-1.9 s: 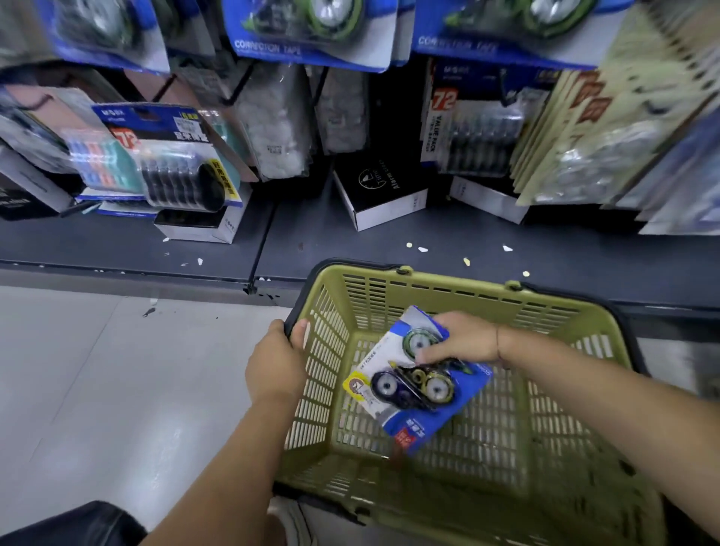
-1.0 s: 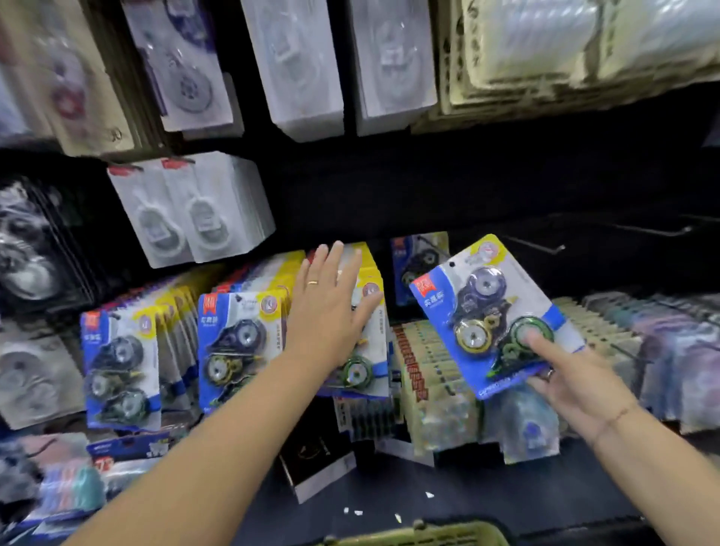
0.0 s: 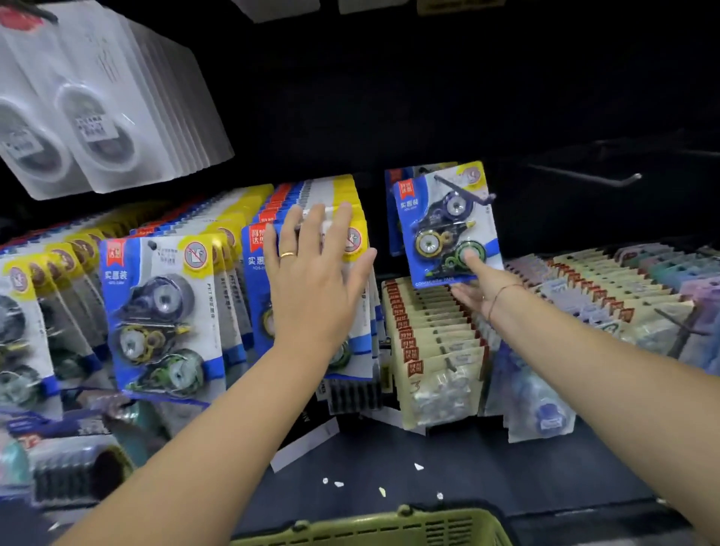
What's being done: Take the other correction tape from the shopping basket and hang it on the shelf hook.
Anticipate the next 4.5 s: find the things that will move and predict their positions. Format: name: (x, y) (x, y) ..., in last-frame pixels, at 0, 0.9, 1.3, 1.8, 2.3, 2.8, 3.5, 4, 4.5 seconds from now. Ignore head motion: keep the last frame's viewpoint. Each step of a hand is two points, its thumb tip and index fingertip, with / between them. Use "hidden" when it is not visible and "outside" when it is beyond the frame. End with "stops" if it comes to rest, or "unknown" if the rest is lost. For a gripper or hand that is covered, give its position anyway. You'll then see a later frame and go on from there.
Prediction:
blue correction tape pack: (448, 225) (424, 207) stops
left hand: (366, 245)/(338, 211) (583, 318)/(507, 280) outside outside outside outside outside outside outside
right hand: (459, 249)/(465, 268) (523, 266)/(521, 280) outside outside outside outside outside outside outside

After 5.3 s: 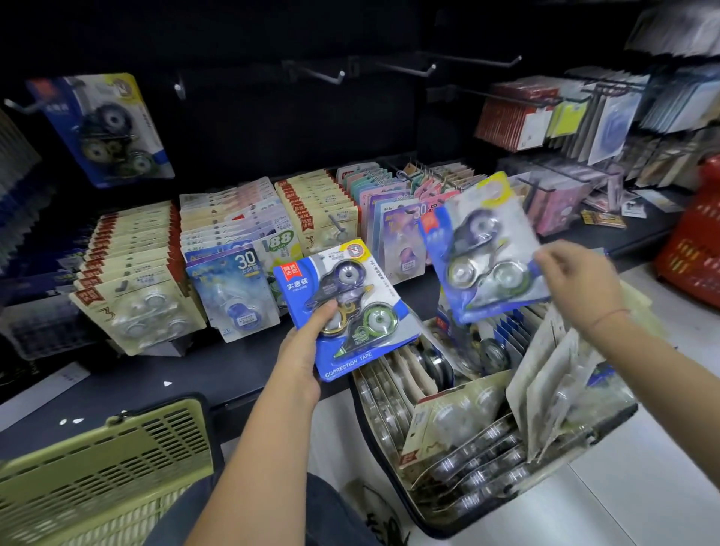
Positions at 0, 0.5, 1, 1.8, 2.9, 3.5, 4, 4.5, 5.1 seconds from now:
blue correction tape pack: (347, 308) (351, 351) (316, 336) (196, 290) outside outside outside outside hidden
blue correction tape pack: (486, 248) (376, 296) (308, 280) (180, 176) outside outside outside outside outside
blue correction tape pack: hidden hidden (469, 323) (353, 183) outside outside outside stops
left hand: (341, 303)/(337, 302) (351, 294)/(364, 297) (297, 279)/(299, 278) (152, 189)/(184, 172) outside unknown
right hand: (542, 252)/(532, 265) (432, 281)/(428, 292) (467, 333)/(480, 319) (404, 201)/(390, 196) (126, 174)/(113, 177) unknown

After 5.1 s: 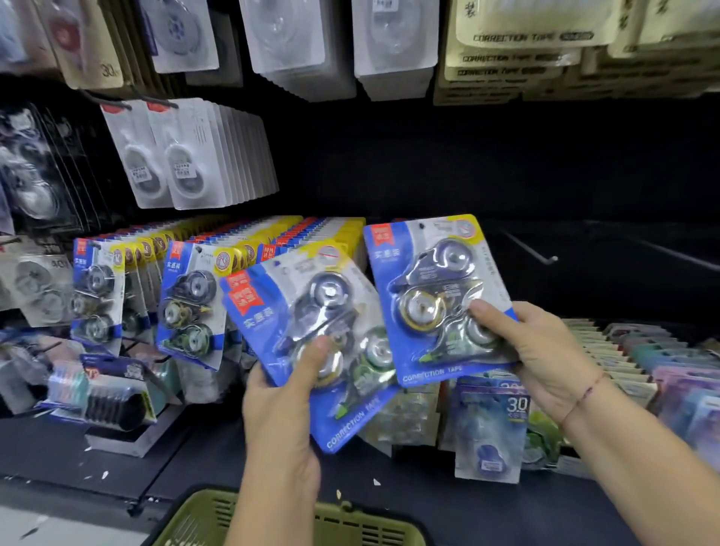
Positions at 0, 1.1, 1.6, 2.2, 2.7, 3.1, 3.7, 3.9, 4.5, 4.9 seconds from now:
blue correction tape pack: hidden hidden hidden hidden (200, 295) (203, 296) (201, 299) (201, 298) (205, 298) (219, 295)
blue correction tape pack: (441, 299) (429, 280) (425, 259) (421, 236) stops
blue correction tape pack: (315, 343) (283, 337) (276, 330) (317, 409) (439, 319) (430, 325) (431, 326) (428, 337) (439, 334) (429, 334)
left hand: (329, 348)/(309, 328) (291, 331)/(284, 320) (291, 338)/(281, 333) (346, 359)/(328, 345) (260, 346)/(237, 332) (251, 343)/(229, 331) (252, 343)/(230, 334) (255, 345)/(232, 337) (260, 344)/(238, 339) (271, 342)/(251, 337)
right hand: (469, 311)/(472, 317) (443, 289)/(451, 314) (425, 294)/(461, 303) (377, 357)/(404, 345) (459, 308)/(457, 304) (449, 318)/(452, 309) (453, 318)/(459, 313) (450, 329)/(453, 323) (457, 326)/(465, 321) (451, 326)/(455, 323)

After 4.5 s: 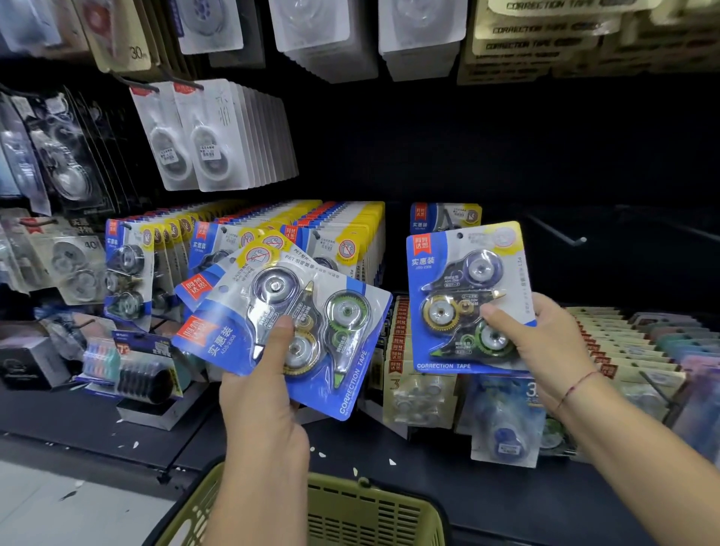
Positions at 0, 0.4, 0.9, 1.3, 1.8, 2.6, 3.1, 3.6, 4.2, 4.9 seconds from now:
blue correction tape pack: (234, 272) (247, 270) (282, 259) (305, 251) (365, 323) (471, 296) (485, 299) (458, 276) (444, 247) (459, 213)
blue correction tape pack: (472, 298) (459, 303) (440, 249) (453, 235) (453, 235) (453, 235) (453, 235) (453, 235) hidden hidden
blue correction tape pack: hidden hidden hidden hidden (322, 233) (286, 307) (293, 311) (305, 312) (347, 296) (468, 285)
left hand: (286, 318)/(265, 313) (297, 316)/(277, 311) (333, 313)/(311, 302) (344, 318)/(327, 310) (363, 318)/(349, 307) (284, 319)/(278, 309) (291, 320)/(284, 314) (305, 321)/(297, 315) (344, 321)/(336, 306) (356, 273)/(325, 243)
right hand: (480, 306)/(488, 301) (473, 307)/(477, 304) (449, 254)/(475, 273) (430, 273)/(437, 295) (396, 345)/(417, 334) (488, 314)/(494, 317) (505, 311)/(512, 317) (470, 297)/(476, 310) (453, 275)/(446, 293) (479, 315)/(485, 312)

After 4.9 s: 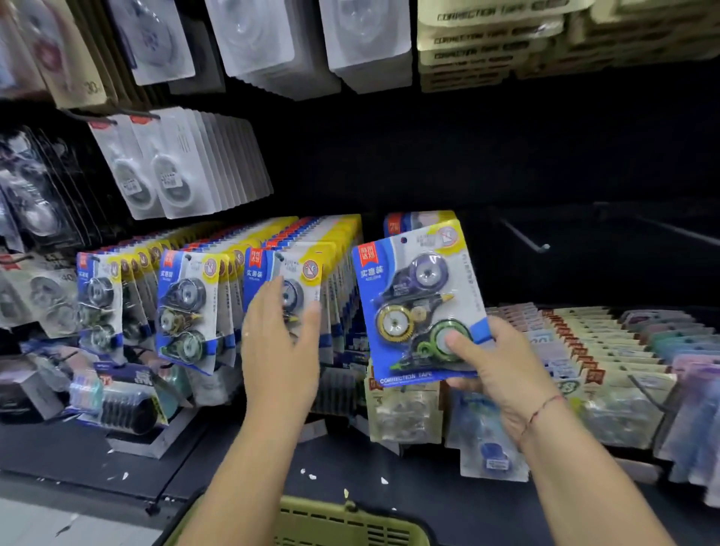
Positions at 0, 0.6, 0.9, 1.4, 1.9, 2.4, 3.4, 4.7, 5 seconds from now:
blue correction tape pack: (422, 304) (442, 308) (440, 315) (428, 295) (423, 261) (416, 252) stops
blue correction tape pack: hidden hidden hidden hidden hidden hidden outside (689, 539) outside
left hand: (312, 297)/(281, 267) (314, 264)/(291, 245) (315, 264)/(292, 245) (315, 263)/(294, 244) (313, 263)/(291, 242) (526, 401)/(466, 370) outside (689, 541)/(654, 507) (695, 545)/(656, 513)
right hand: (443, 331)/(449, 328) (461, 331)/(463, 330) (460, 337)/(462, 336) (443, 319)/(445, 319) (435, 293)/(443, 307) (696, 467)/(694, 478) outside outside outside

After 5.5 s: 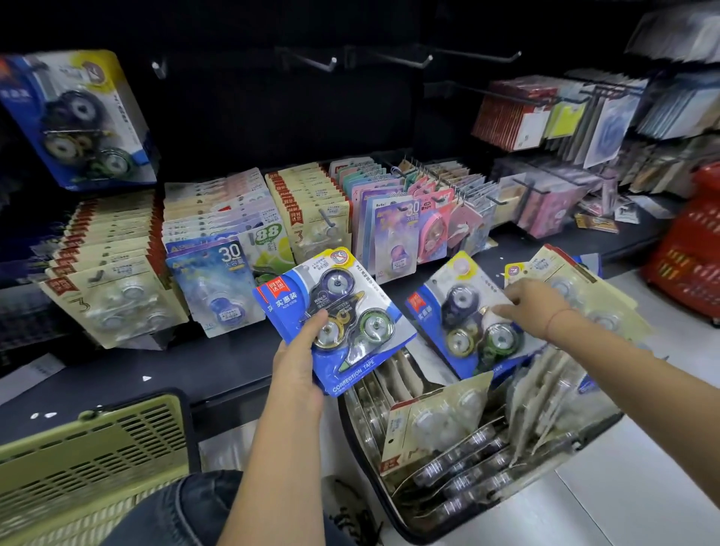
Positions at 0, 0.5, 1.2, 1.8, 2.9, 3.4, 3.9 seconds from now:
blue correction tape pack: (335, 320) (351, 344) (118, 312) outside outside outside outside
blue correction tape pack: (472, 319) (444, 284) (292, 146) (23, 149) (59, 124) outside outside
blue correction tape pack: hidden (388, 321) (106, 207) outside outside outside outside
left hand: (333, 310)/(325, 307) (361, 312)/(366, 314) (101, 203)/(113, 188) outside outside outside outside
right hand: (495, 307)/(520, 314) (474, 275)/(463, 282) (339, 146)/(331, 150) (93, 134)/(83, 141) (116, 130)/(140, 159) outside outside

